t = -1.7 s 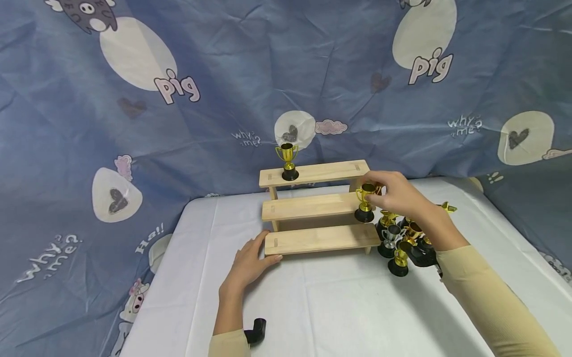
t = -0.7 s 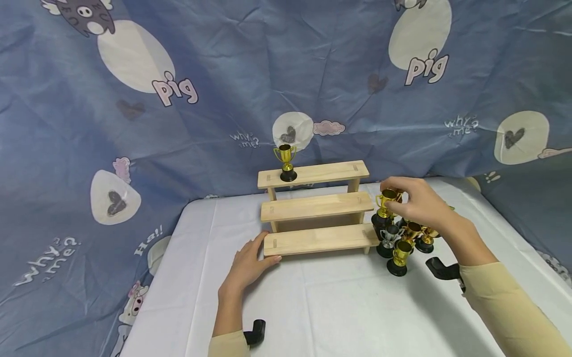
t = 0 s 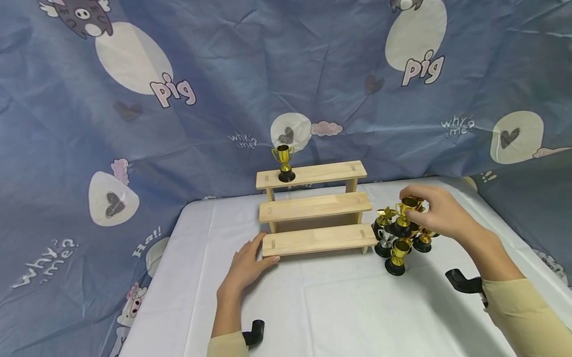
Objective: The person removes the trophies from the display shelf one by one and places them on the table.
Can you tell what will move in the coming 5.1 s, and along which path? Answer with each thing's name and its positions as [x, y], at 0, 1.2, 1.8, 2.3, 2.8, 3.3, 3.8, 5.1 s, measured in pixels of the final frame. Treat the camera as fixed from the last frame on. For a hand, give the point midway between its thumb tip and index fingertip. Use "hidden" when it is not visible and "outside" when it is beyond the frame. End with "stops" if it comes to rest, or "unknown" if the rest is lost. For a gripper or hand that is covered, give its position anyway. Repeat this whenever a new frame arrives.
small gold cup trophy: [405, 215] [432, 226] [428, 241] [420, 250] [418, 252] stops
right hand: [395, 205] [423, 214] [419, 230] [414, 240] [411, 243] [410, 243] [411, 238] [353, 216]

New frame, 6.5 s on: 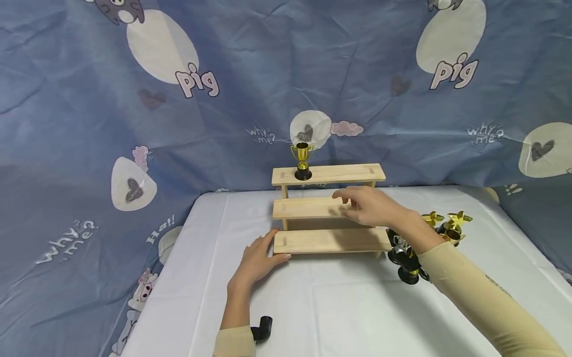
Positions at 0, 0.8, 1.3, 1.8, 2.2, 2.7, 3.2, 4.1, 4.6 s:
small gold cup trophy: [302, 162] [302, 162] [302, 162] [302, 162] [302, 160] [304, 161] [306, 162] [323, 166] [326, 169]
right hand: [331, 205] [320, 177] [310, 157] [302, 151] [294, 149] [294, 149] [296, 149] [312, 153] [317, 157]

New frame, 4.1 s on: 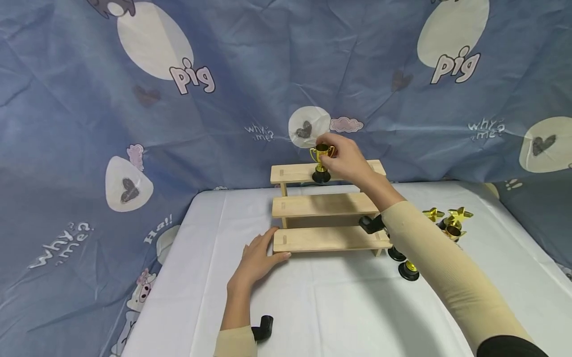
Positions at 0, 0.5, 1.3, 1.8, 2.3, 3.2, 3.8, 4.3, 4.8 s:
small gold cup trophy: [322, 164] [326, 166] [341, 179] [351, 188] [362, 195] [381, 203] [396, 208] [405, 213] [418, 216]
right hand: [311, 151] [316, 154] [332, 169] [343, 177] [354, 186] [372, 191] [390, 196] [400, 200] [413, 203]

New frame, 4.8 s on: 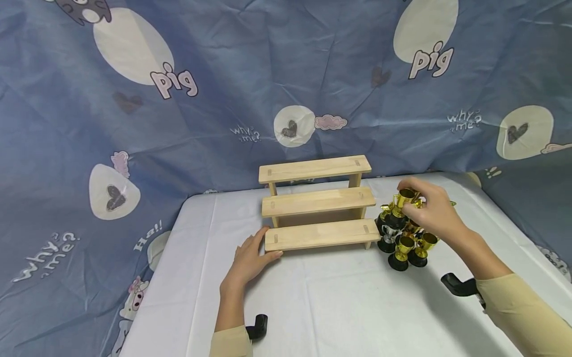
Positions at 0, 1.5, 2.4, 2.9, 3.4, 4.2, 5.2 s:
small gold cup trophy: [401, 208] [447, 218] [467, 224] [455, 237] [444, 244] stops
right hand: [396, 196] [444, 206] [465, 211] [451, 225] [440, 234] stops

